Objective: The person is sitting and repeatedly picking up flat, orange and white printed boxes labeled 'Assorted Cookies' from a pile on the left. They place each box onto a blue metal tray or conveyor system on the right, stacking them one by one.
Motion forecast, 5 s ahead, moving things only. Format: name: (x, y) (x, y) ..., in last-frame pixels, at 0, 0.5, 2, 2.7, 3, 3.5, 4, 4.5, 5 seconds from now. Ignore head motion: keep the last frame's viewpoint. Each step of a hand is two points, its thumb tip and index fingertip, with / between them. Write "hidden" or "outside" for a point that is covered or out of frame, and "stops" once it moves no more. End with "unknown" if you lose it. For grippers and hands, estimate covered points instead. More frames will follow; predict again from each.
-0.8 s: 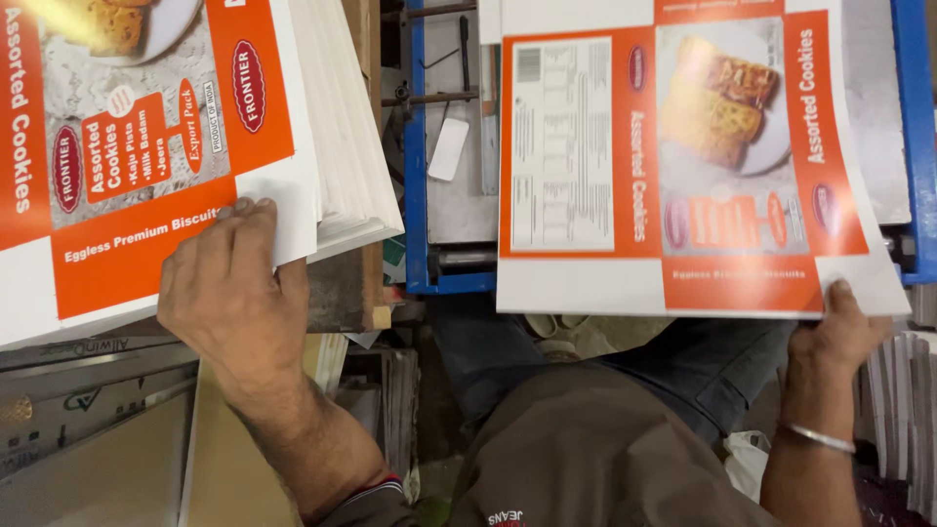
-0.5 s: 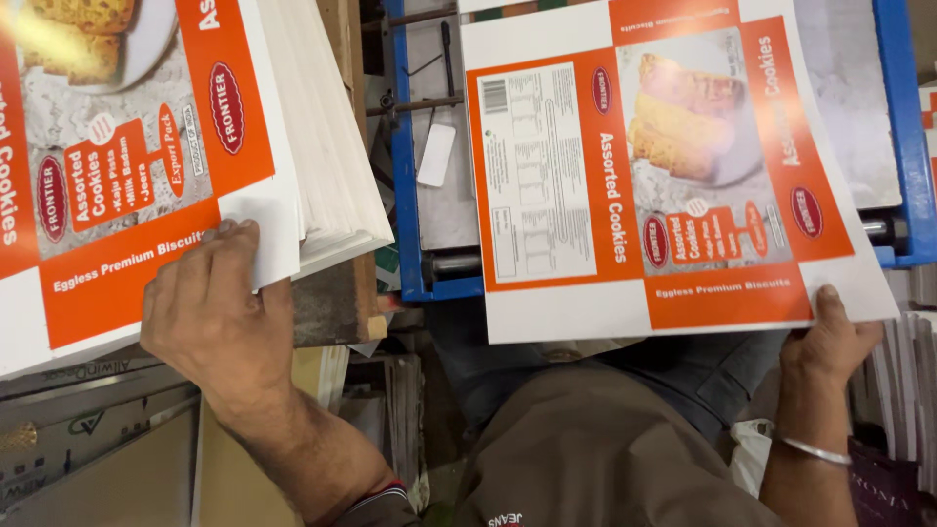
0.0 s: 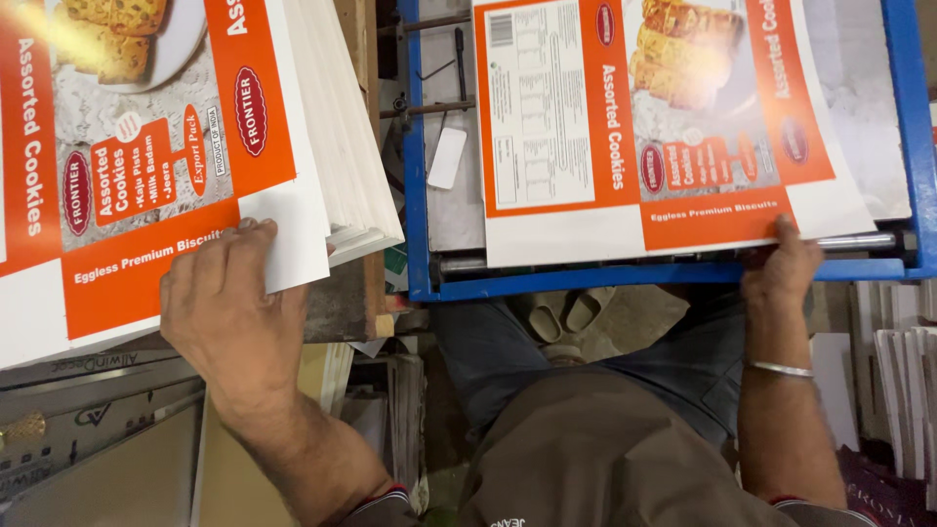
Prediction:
orange and white cookie box sheet: (656, 97) (634, 55) hidden hidden hidden hidden hidden hidden hidden
orange and white cookie box sheet: (103, 146) (125, 162) (656, 143) (644, 48) (644, 48) (644, 48) hidden hidden hidden
orange and white cookie box sheet: hidden hidden (106, 121) (98, 126) (95, 134) (352, 127) (646, 80) (659, 134) (652, 79)
orange and white cookie box sheet: hidden hidden hidden hidden hidden (28, 136) (87, 128) (114, 102) (100, 107)
left hand: (298, 265)/(263, 231) (317, 265)/(296, 222) (277, 230)/(265, 215) (268, 259)/(242, 220) (227, 243)/(214, 204) (506, 307)/(468, 240) (295, 225)/(261, 188) (276, 223)/(262, 198) (284, 227)/(263, 193)
right hand: (781, 215)/(782, 206) (677, 236)/(652, 214) (838, 286)/(849, 264) (735, 221)/(725, 215) (675, 219)/(654, 202) (666, 191)/(661, 155) (830, 201)/(857, 171) (827, 287)/(847, 258) (796, 204)/(812, 185)

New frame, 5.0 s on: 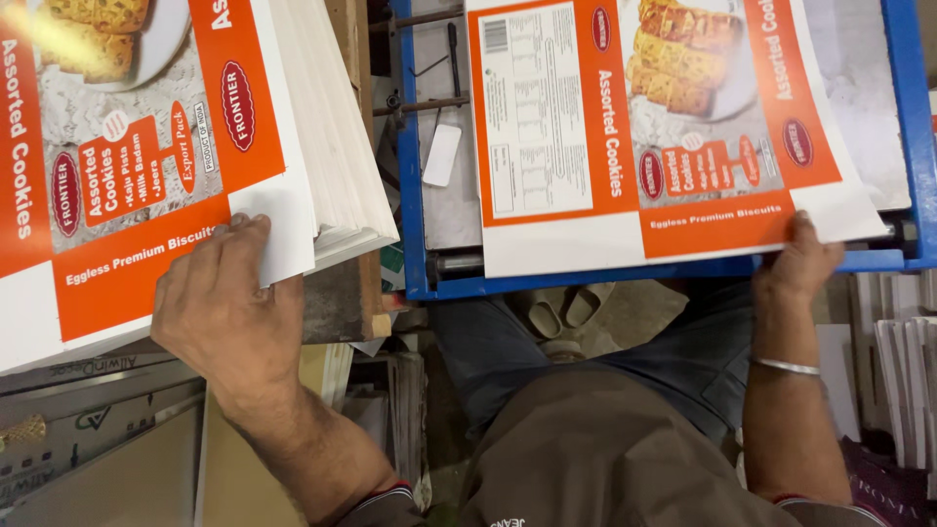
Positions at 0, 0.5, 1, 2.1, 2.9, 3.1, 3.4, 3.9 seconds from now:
orange and white cookie box sheet: (651, 105) (644, 67) (644, 67) hidden hidden hidden hidden hidden
orange and white cookie box sheet: (91, 146) (47, 144) (238, 218) (643, 141) (638, 38) stops
orange and white cookie box sheet: hidden (209, 173) (209, 173) (96, 122) (73, 127) (37, 116) (231, 145) (552, 102)
left hand: (281, 254)/(259, 222) (161, 254)/(149, 226) (546, 331)/(509, 259) (271, 225)/(251, 210) (240, 251)/(216, 215) (129, 228)/(123, 206) (478, 274)/(470, 219) (366, 258)/(303, 205)
right hand: (798, 213)/(814, 193) (711, 234)/(699, 221) (603, 231)/(588, 195) (831, 278)/(850, 250) (720, 223)/(708, 214) (683, 223)/(667, 211) (591, 258)/(559, 220) (757, 174)/(777, 146)

